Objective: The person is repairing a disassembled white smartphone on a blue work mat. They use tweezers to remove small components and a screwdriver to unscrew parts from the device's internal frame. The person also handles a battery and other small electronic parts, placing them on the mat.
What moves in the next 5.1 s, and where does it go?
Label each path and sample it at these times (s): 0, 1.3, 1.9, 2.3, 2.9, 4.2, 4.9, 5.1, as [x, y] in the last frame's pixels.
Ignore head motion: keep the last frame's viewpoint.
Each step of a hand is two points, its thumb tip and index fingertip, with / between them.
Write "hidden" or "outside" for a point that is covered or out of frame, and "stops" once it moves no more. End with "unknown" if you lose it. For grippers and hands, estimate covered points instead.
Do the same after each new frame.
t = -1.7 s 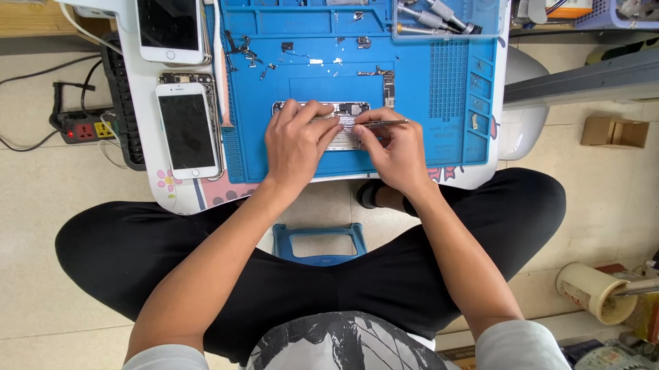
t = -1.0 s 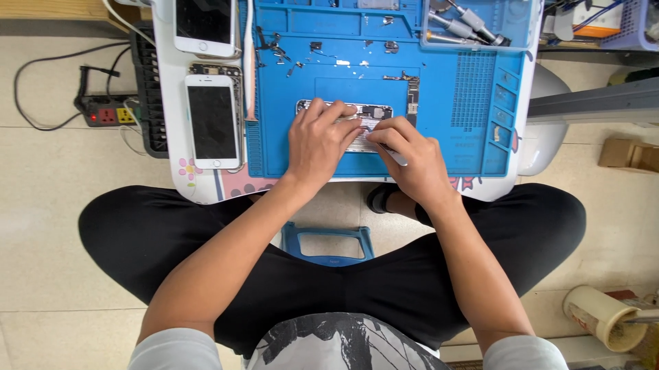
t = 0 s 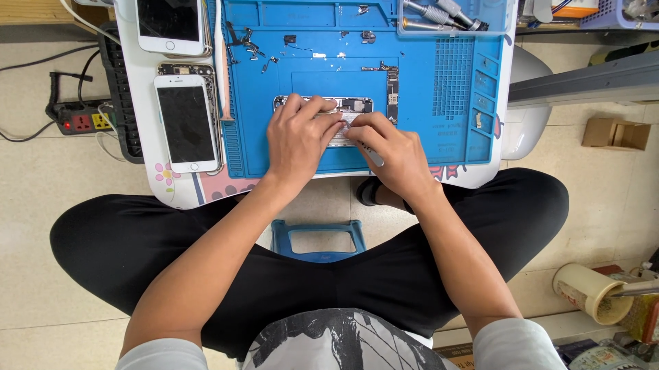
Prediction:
metal tweezers: [368, 150] [391, 113] [376, 117] [374, 118] [373, 118] [373, 112] [372, 115] [368, 115]
right hand: [359, 138]/[347, 138] [371, 105]/[367, 104] [357, 107]/[350, 109] stops

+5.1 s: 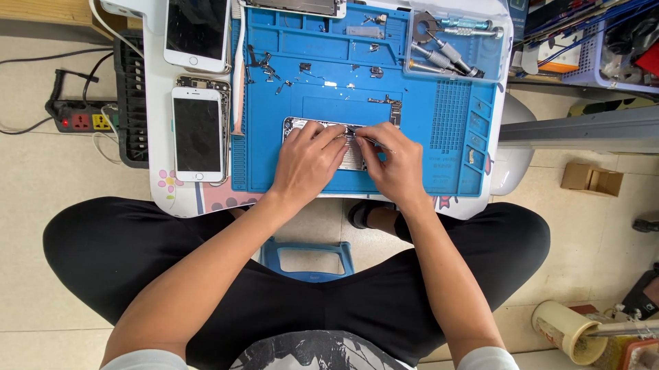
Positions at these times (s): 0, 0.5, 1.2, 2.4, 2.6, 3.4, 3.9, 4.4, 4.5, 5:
metal tweezers: [373, 143] [381, 136] [367, 138] [365, 139] [371, 138] [370, 141] [379, 138] [385, 135] stops

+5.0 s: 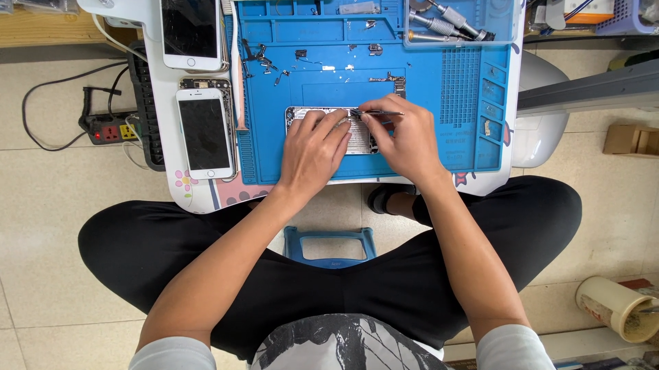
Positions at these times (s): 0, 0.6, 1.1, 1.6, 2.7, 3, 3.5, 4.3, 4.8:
metal tweezers: [379, 113] [461, 116] [446, 154] [438, 141] stops
silver precision screwdriver: [453, 17] [453, 17] [453, 17] [453, 17] [404, 88] [383, 94] [393, 94] [381, 95] [371, 95]
left hand: [349, 132]/[348, 128] [348, 132]/[348, 126] [347, 134]/[345, 128] [345, 134]/[346, 123] [361, 154]/[346, 125] stops
right hand: [367, 114]/[362, 111] [444, 103]/[447, 82] [419, 161]/[446, 130] [469, 113]/[478, 86] [390, 94]/[391, 88] [374, 101]/[371, 91] [376, 104]/[381, 91] [367, 105]/[365, 94] [357, 103]/[358, 92]

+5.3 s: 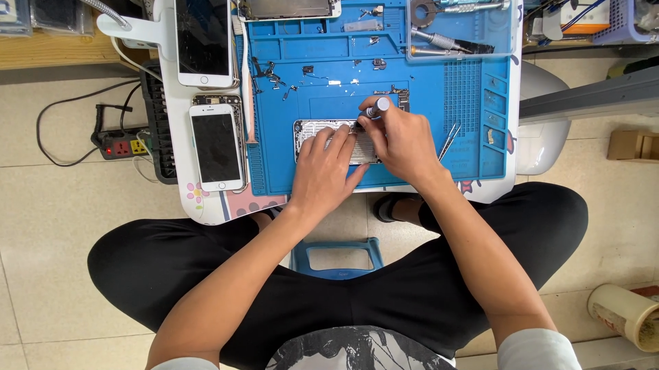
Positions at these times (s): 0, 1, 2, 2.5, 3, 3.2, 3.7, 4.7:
silver precision screwdriver: [376, 109] [357, 120] [352, 121] [371, 118] [484, 18] [468, 21] [451, 38] [451, 38]
left hand: [365, 166]/[353, 139] [365, 165]/[353, 136] [364, 164]/[353, 135] [370, 165]/[353, 135] [368, 164]/[359, 131] [367, 163]/[358, 136] [343, 160]/[355, 152] [347, 119]/[347, 135]
right hand: [364, 118]/[364, 108] [364, 105]/[357, 109] [356, 104]/[342, 97] [380, 100]/[369, 81] [500, 16]/[502, 5] [484, 19]/[482, 10] [438, 73]/[434, 66] [380, 152]/[385, 153]

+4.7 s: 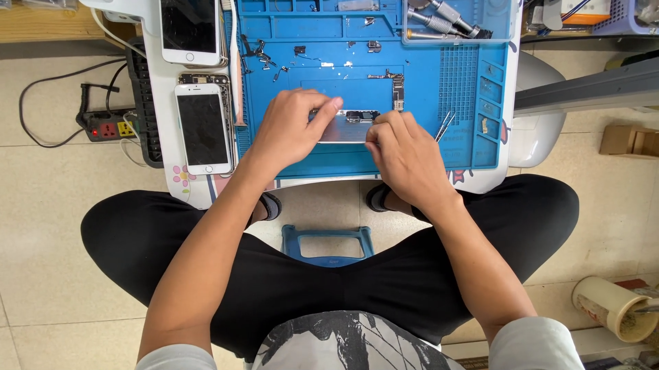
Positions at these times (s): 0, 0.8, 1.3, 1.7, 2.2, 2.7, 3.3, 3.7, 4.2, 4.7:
silver phone rear housing: [342, 126] [348, 87] [336, 88] [347, 110] [344, 111] [346, 110] [346, 111] [342, 110] stops
left hand: [337, 103]/[337, 120] [349, 134]/[283, 46] [310, 106]/[317, 75] [329, 114]/[342, 100] [305, 129]/[328, 111] [305, 130]/[329, 112] [310, 125]/[328, 112] [317, 120]/[326, 112] [314, 122]/[322, 114] [305, 130]/[321, 111]
right hand: [371, 138]/[376, 140] [369, 123]/[372, 130] [332, 144]/[333, 132] [328, 132]/[332, 126] [326, 123]/[326, 121] [334, 125]/[331, 125] [328, 125]/[329, 130] [327, 124]/[329, 131] [321, 124]/[321, 125] [326, 121]/[320, 129]

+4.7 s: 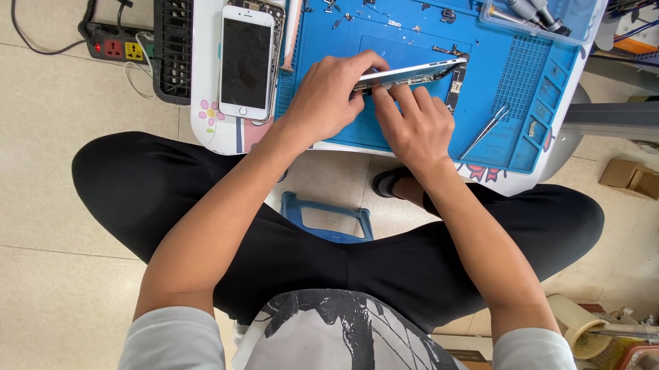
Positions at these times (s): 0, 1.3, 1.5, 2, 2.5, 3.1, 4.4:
left hand: [359, 91]/[384, 73] [366, 89]/[383, 76] [363, 89]/[383, 78] [365, 87]/[381, 76] [376, 88]/[384, 73] [374, 76]/[378, 74] [405, 115]/[405, 103]
right hand: [392, 84]/[381, 92] [385, 88]/[383, 88] [388, 83]/[384, 89] [399, 80]/[392, 102] [428, 90]/[429, 89] [506, 100]/[509, 95] [419, 129]/[421, 127]

